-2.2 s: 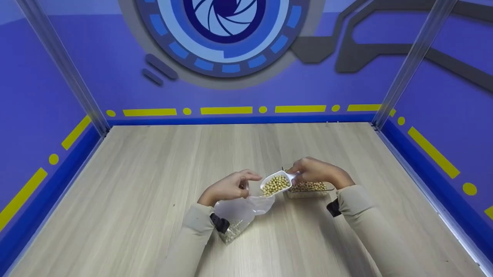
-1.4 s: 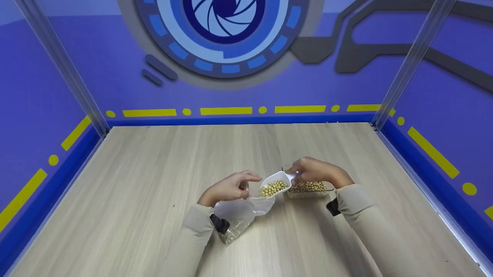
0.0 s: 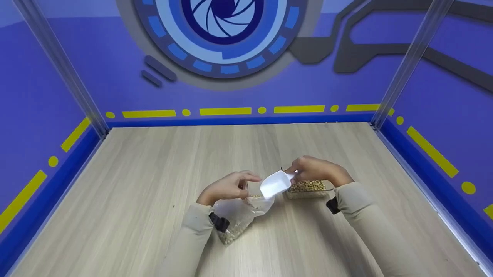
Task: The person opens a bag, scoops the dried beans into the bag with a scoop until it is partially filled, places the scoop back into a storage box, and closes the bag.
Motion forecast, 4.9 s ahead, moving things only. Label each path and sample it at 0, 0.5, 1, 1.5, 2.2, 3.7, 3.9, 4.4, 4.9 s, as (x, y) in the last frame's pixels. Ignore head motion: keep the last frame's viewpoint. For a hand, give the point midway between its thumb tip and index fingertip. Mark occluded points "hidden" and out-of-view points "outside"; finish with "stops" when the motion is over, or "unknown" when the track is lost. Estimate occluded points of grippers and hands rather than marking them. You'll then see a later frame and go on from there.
white plastic scoop: (277, 184) (281, 180) (299, 169) (316, 170) (323, 169) (315, 177) (313, 178) (309, 179) (309, 179)
right hand: (292, 183) (296, 180) (314, 171) (331, 170) (337, 168) (325, 180) (323, 181) stops

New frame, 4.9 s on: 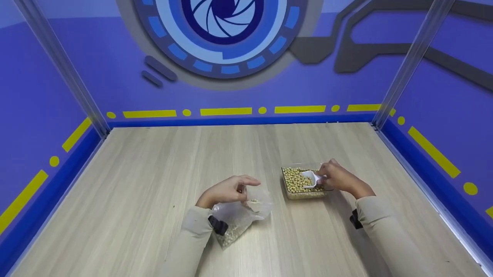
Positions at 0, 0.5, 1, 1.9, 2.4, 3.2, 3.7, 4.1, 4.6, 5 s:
white plastic scoop: (309, 179) (307, 179) (307, 179) (309, 178) (309, 178) (308, 177) (307, 175) (306, 174) (304, 173) (298, 173)
right hand: (320, 184) (317, 184) (317, 180) (321, 179) (322, 179) (322, 178) (321, 178) (321, 175) (317, 174) (312, 173)

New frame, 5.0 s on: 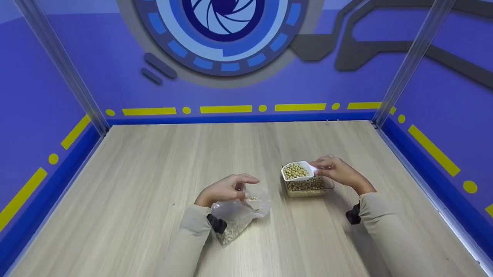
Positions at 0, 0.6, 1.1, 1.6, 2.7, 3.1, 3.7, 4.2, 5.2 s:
white plastic scoop: (298, 171) (286, 178) (278, 183) (274, 187) (273, 190) (273, 191) (274, 190) (274, 189) (274, 185)
right hand: (313, 171) (300, 177) (294, 181) (289, 184) (288, 189) (288, 189) (288, 189) (288, 187) (288, 182)

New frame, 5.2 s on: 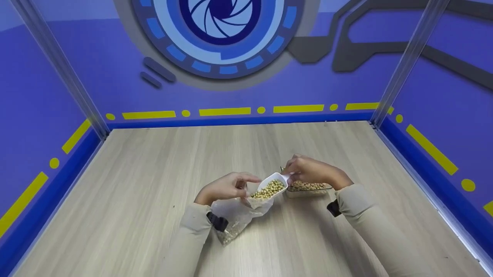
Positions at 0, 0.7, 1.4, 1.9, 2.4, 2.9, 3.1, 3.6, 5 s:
white plastic scoop: (273, 185) (274, 182) (274, 181) (274, 182) (280, 177) (292, 169) (297, 167) (308, 167) (320, 169)
right hand: (287, 183) (288, 179) (288, 178) (289, 178) (296, 175) (308, 169) (312, 167) (322, 169) (333, 165)

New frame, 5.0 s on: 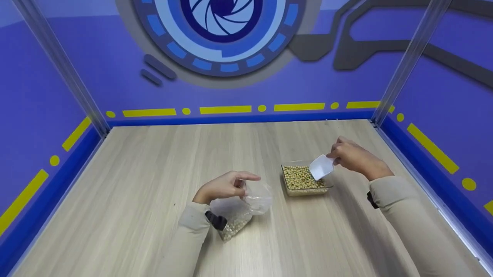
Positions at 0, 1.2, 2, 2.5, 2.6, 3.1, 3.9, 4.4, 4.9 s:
white plastic scoop: (321, 167) (316, 171) (314, 173) (309, 175) (308, 175) stops
right hand: (333, 164) (327, 170) (324, 173) (319, 176) (318, 176) (315, 177) (314, 178) (315, 178) (318, 173)

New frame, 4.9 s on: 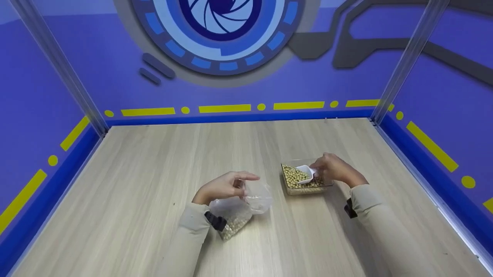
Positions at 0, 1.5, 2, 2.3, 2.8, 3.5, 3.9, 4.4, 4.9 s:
white plastic scoop: (304, 174) (304, 173) (304, 173) (304, 172) (305, 169) (306, 166) (303, 164) (292, 170) (283, 176)
right hand: (317, 172) (318, 172) (318, 172) (319, 172) (320, 171) (320, 167) (317, 166) (307, 170) (298, 175)

